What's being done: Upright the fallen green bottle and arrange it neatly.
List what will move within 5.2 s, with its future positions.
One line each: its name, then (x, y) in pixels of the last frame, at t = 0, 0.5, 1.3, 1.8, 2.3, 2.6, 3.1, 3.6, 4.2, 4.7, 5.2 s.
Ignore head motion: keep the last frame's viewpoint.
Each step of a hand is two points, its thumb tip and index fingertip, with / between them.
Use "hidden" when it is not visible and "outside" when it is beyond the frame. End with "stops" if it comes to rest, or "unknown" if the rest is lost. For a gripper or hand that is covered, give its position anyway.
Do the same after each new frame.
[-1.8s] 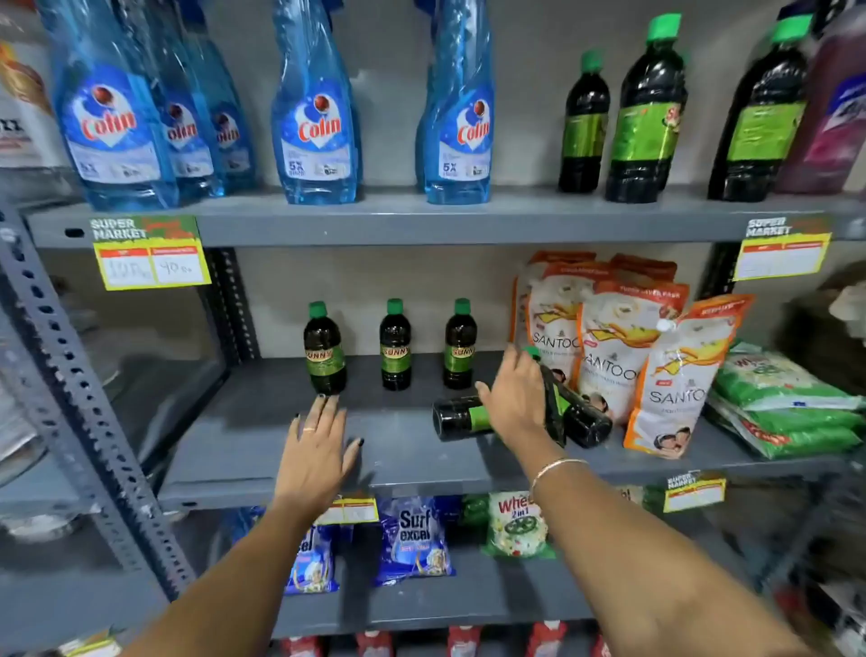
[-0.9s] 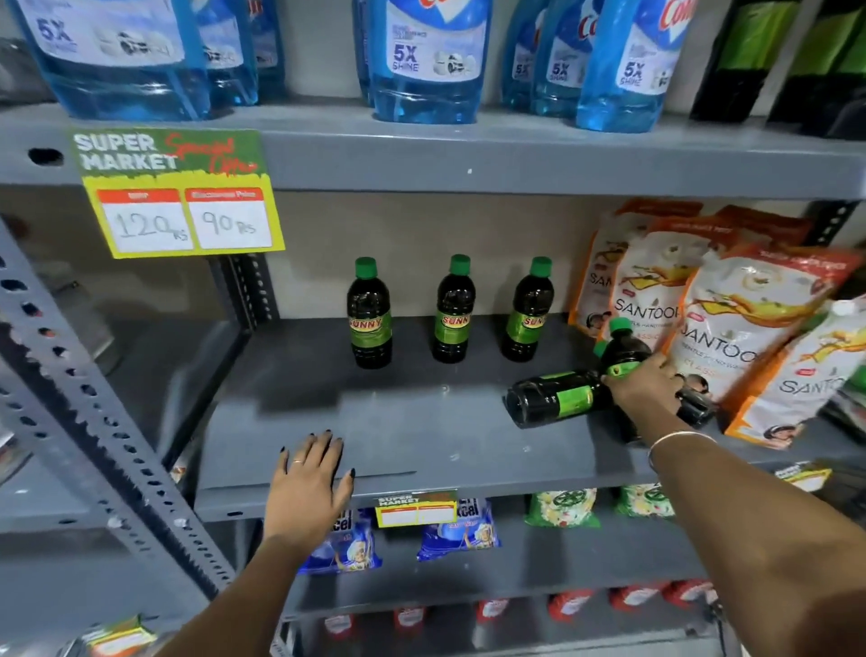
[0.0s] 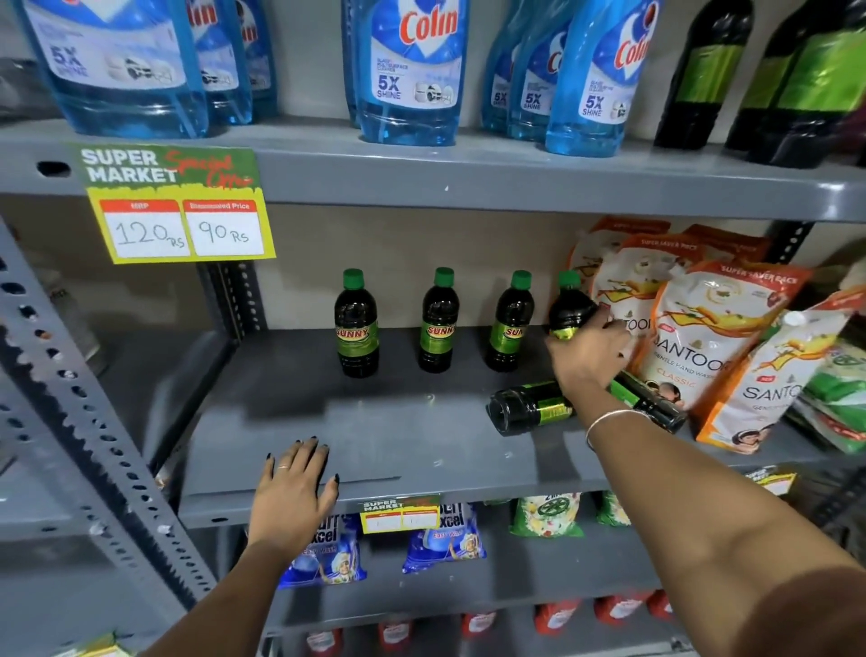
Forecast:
dark Sunny bottle with green cap: (570, 325) (401, 330) (353, 367) (356, 372) (363, 375) (370, 373) (370, 375) stops
left hand: (332, 475)/(319, 461) (293, 468)/(280, 448) (279, 473)/(277, 436) (278, 473)/(277, 437) (280, 474)/(277, 436) (280, 474)/(277, 436) (281, 473)/(276, 437) (282, 473)/(277, 438) (281, 472)/(277, 437) (289, 466)/(277, 440) (335, 451)/(317, 438)
right hand: (547, 336)/(604, 317) (377, 339)/(435, 316) (328, 373)/(388, 347) (339, 399)/(393, 362) (347, 405)/(386, 381) (345, 400)/(394, 376) (351, 408)/(395, 375) (347, 412)/(393, 382) (344, 409)/(397, 385) (345, 415)/(400, 375) (516, 366)/(576, 369)

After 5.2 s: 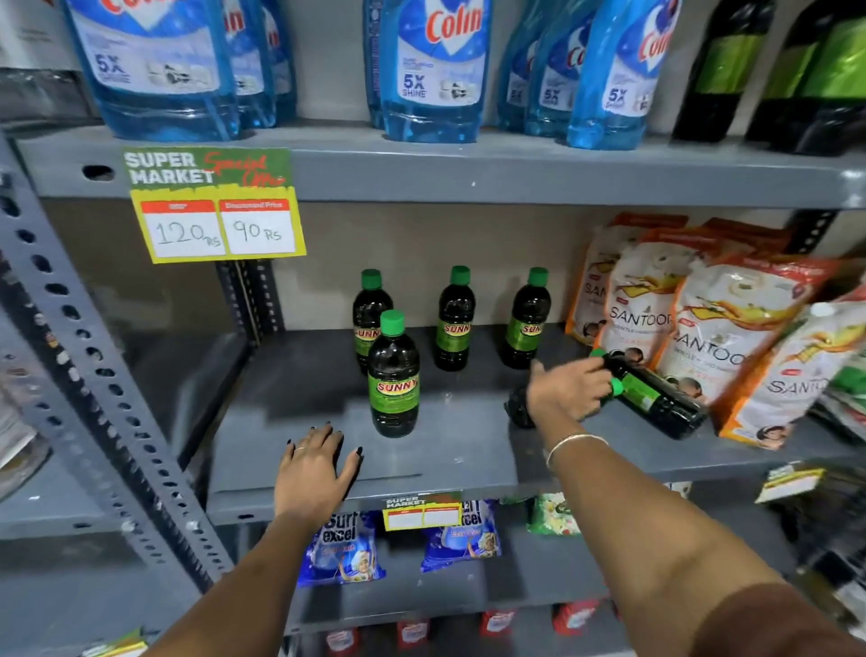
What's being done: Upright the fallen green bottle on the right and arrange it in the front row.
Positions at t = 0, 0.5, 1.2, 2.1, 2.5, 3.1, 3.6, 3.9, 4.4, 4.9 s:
dark Sunny bottle with green cap: (555, 402) (561, 401) (508, 355) (483, 359) stops
right hand: (535, 363)/(596, 365) (542, 371)/(580, 408) (487, 367)/(534, 345) (450, 362)/(516, 351) (461, 367)/(508, 351) (461, 375)/(517, 357) (461, 371)/(505, 358) (469, 368)/(507, 357) (472, 366)/(515, 359) (457, 368)/(516, 360)

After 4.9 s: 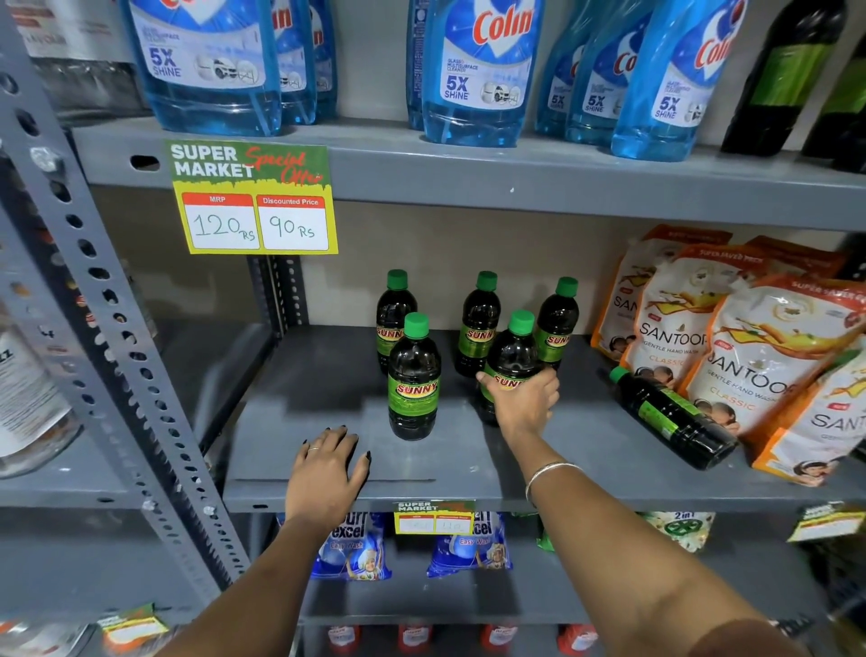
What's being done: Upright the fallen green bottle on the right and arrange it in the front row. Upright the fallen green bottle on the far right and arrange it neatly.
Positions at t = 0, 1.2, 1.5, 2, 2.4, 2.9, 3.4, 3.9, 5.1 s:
dark Sunny bottle with green cap: (674, 419) (674, 419) (681, 417) (673, 413) (630, 366) (582, 364) (589, 368) (585, 367) (579, 369)
right hand: (478, 375)/(540, 371) (568, 366)/(604, 363) (646, 394)/(661, 375) (647, 400)/(669, 385) (600, 372)/(652, 356) (558, 364)/(595, 349) (564, 368)/(610, 356) (561, 383)/(607, 375) (555, 371)/(595, 365)

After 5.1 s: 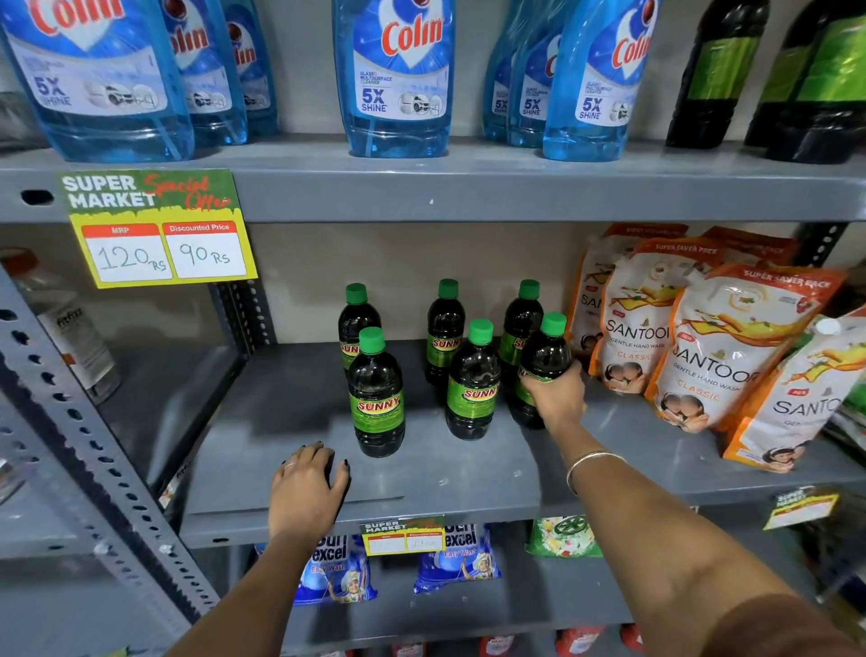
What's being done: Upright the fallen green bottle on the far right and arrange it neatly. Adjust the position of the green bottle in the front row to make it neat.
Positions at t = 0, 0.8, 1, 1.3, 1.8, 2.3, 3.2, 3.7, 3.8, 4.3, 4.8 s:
dark Sunny bottle with green cap: (375, 397) (375, 397) (375, 397) (375, 397) (375, 397) (375, 397) (375, 397) (375, 397) (375, 397) (376, 392) (346, 392)
left hand: (341, 462)/(330, 453) (342, 464)/(331, 454) (341, 462)/(330, 453) (343, 462)/(331, 449) (352, 463)/(329, 437) (351, 463)/(328, 437) (351, 463)/(329, 435) (351, 463)/(327, 437) (359, 462)/(328, 436) (413, 428)/(355, 407) (377, 428)/(336, 416)
right hand: (521, 375)/(561, 366) (514, 376)/(579, 363) (517, 374)/(583, 362) (519, 377)/(579, 360) (527, 372)/(578, 361) (535, 370)/(586, 360) (539, 397)/(570, 385) (527, 408)/(577, 394) (527, 422)/(561, 407) (446, 422)/(486, 402) (432, 420)/(467, 400)

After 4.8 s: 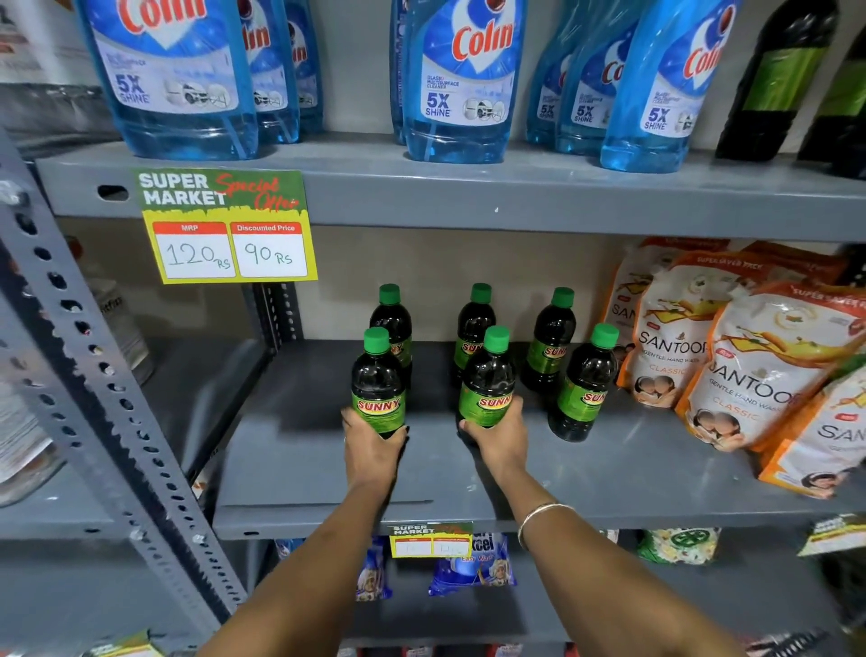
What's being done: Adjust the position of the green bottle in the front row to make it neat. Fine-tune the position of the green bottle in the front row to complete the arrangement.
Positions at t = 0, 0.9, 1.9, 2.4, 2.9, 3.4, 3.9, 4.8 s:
left hand: (407, 430)/(366, 416) (406, 430)/(365, 412) (514, 440)/(454, 400) (501, 430)/(460, 410) (512, 432)/(468, 414) (508, 424)/(464, 415) (505, 427)/(465, 414) (357, 490)/(341, 482)
right hand: (461, 425)/(496, 406) (453, 423)/(494, 414) (580, 437)/(627, 416) (555, 424)/(582, 402) (548, 432)/(589, 413) (556, 433)/(589, 410) (563, 435)/(586, 405) (502, 456)/(557, 450)

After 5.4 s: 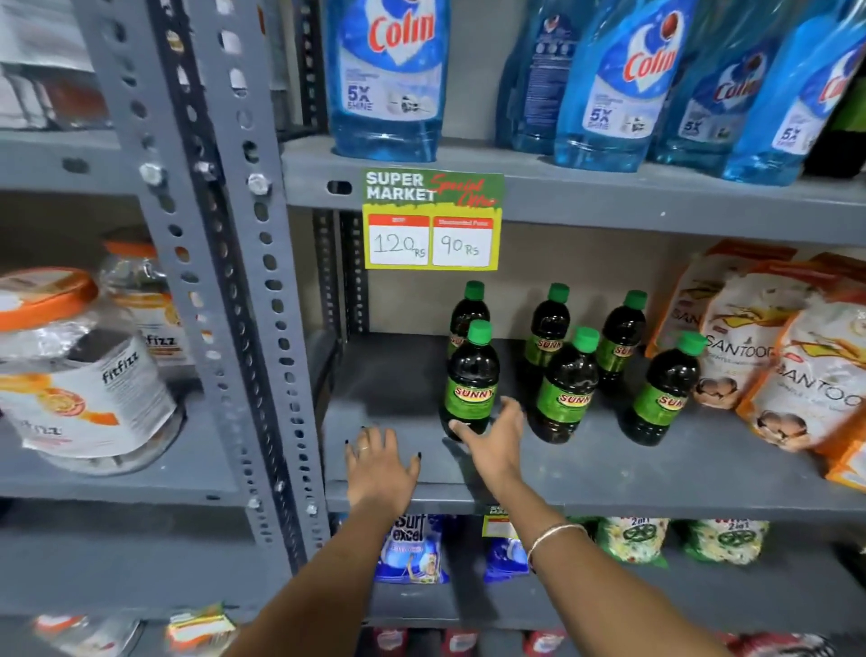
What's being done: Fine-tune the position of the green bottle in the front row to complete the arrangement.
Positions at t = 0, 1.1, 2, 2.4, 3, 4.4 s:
dark Sunny bottle with green cap: (471, 385) (476, 404) (476, 412) stops
dark Sunny bottle with green cap: (566, 389) (566, 389) (567, 386) (567, 395) (576, 416) (570, 417)
dark Sunny bottle with green cap: (664, 392) (664, 392) (664, 392) (664, 392) (664, 392) (695, 424)
right hand: (449, 425)/(495, 401) (449, 428)/(490, 414) (540, 396)/(592, 384) (543, 403)/(583, 391) (551, 421)/(602, 405) (667, 443)/(707, 429)

